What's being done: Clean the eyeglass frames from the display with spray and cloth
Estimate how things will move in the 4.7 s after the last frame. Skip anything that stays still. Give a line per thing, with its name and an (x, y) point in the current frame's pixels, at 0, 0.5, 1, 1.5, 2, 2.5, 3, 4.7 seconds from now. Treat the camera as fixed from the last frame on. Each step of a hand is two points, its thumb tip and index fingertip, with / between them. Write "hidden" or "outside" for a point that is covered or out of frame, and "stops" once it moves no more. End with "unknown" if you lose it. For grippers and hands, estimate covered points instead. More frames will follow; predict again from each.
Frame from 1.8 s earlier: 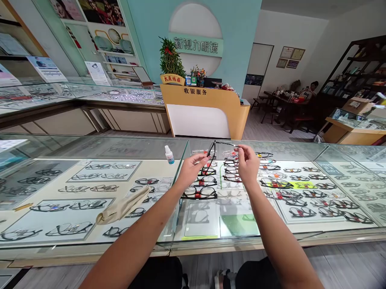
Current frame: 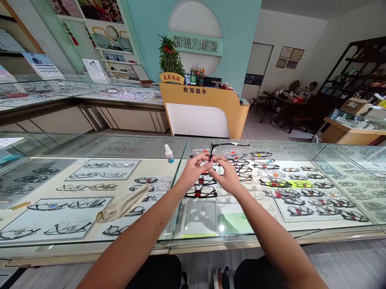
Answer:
black-framed eyeglasses: (210, 157) (214, 157) (218, 154) (216, 155) (210, 161) (217, 155) stops
small spray bottle: (169, 154) (169, 154) (178, 155) (188, 155) (195, 163) (201, 168) (184, 152) (167, 154)
beige cleaning cloth: (122, 205) (122, 205) (122, 205) (122, 205) (122, 205) (122, 205) (122, 205) (131, 196)
left hand: (213, 163)/(210, 163) (200, 154)/(201, 151) unknown
right hand: (209, 169)/(208, 162) (211, 166)/(211, 160) (215, 163)/(213, 158) (216, 162)/(211, 159) (211, 167)/(204, 169) (219, 160)/(210, 160) (223, 156)/(212, 155) (222, 160)/(214, 158)

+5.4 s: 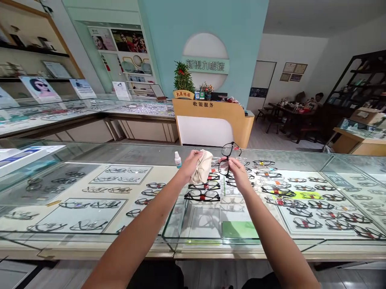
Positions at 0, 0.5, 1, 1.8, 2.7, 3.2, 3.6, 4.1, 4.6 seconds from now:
black-framed eyeglasses: (227, 158) (220, 163) (216, 165) (214, 166) (215, 167) (214, 168) (215, 167) (228, 159) (224, 160)
beige cleaning cloth: (202, 167) (210, 166) (206, 163) (210, 164) (209, 165) (208, 166) (209, 165) (213, 169) (216, 175)
left hand: (206, 152)/(200, 156) (212, 155)/(207, 156) (207, 153)/(203, 157) (214, 160)/(213, 159) (213, 162)/(212, 161) (210, 156)/(210, 162) (215, 160)/(212, 161) (215, 158)/(217, 163) (222, 164)/(222, 169)
right hand: (229, 160)/(221, 159) (221, 165)/(215, 166) (218, 167)/(212, 170) (217, 169)/(211, 173) (217, 169)/(211, 175) (215, 170)/(211, 176) (214, 171)/(211, 175) (230, 160)/(224, 161) (225, 161)/(219, 163)

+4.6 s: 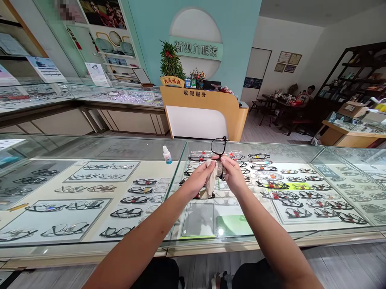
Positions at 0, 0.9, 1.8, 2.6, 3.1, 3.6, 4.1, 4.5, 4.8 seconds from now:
left hand: (216, 161)/(217, 166) (218, 163)/(218, 164) (219, 165)/(217, 164) (219, 165)/(218, 161) (215, 162)/(216, 164) (221, 175)/(221, 162) (215, 162)/(217, 164) (222, 171)/(220, 160) (214, 160)/(216, 161)

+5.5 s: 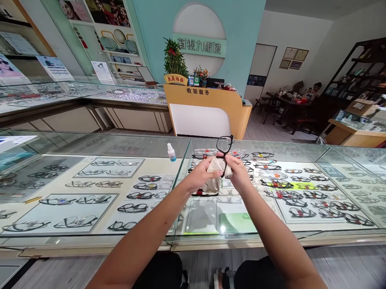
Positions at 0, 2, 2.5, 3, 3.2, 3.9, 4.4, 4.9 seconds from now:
black-framed eyeglasses: (224, 155) (229, 154) (226, 158) (225, 168) (224, 170) (216, 110) (218, 115) (218, 114)
beige cleaning cloth: (215, 173) hidden (123, 195) stops
right hand: (225, 156)/(218, 156) (233, 153)/(225, 155) (230, 157)/(222, 162) (227, 166)/(224, 177) (226, 169)/(222, 179) (247, 131)/(252, 109) (231, 135)/(246, 101) (231, 128)/(247, 102)

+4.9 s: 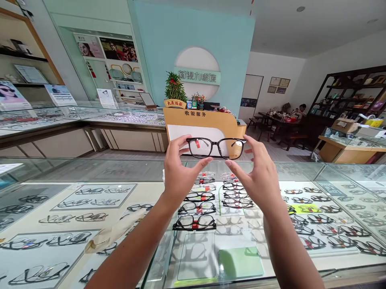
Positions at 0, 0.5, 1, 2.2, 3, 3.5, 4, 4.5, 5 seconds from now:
left hand: (210, 157)/(191, 136) (212, 160)/(195, 137) (215, 162)/(195, 138) (216, 163)/(195, 138) (204, 160)/(198, 137) (211, 158)/(195, 137) stops
right hand: (229, 160)/(242, 135) (232, 160)/(243, 136) (232, 163)/(239, 137) (227, 161)/(236, 140) (228, 158)/(241, 139) (226, 159)/(240, 140) (224, 160)/(239, 141) (222, 160)/(239, 141) (246, 146)/(238, 141)

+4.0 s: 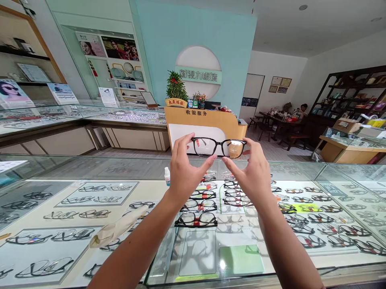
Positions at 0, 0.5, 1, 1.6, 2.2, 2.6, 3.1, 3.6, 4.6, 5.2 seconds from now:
black-framed eyeglasses: (218, 146) (217, 147) (218, 148) (217, 147) (217, 147) (218, 148) (215, 147) (221, 164) (226, 163) (248, 210)
left hand: (213, 155)/(196, 135) (212, 154)/(196, 135) (213, 155)/(193, 134) (214, 155)/(193, 134) (214, 155)/(198, 134) (215, 155)/(197, 135) (212, 154)/(196, 132) (216, 168)/(212, 139) (227, 165)/(225, 166) (246, 212)/(245, 216)
right hand: (226, 157)/(241, 139) (224, 157)/(241, 139) (248, 144)/(240, 139) (244, 142)/(238, 141) (246, 143)/(234, 142) (246, 142)/(232, 143) (238, 148)/(234, 150) (224, 163)/(222, 165) (227, 175)/(225, 172) (271, 167)/(275, 181)

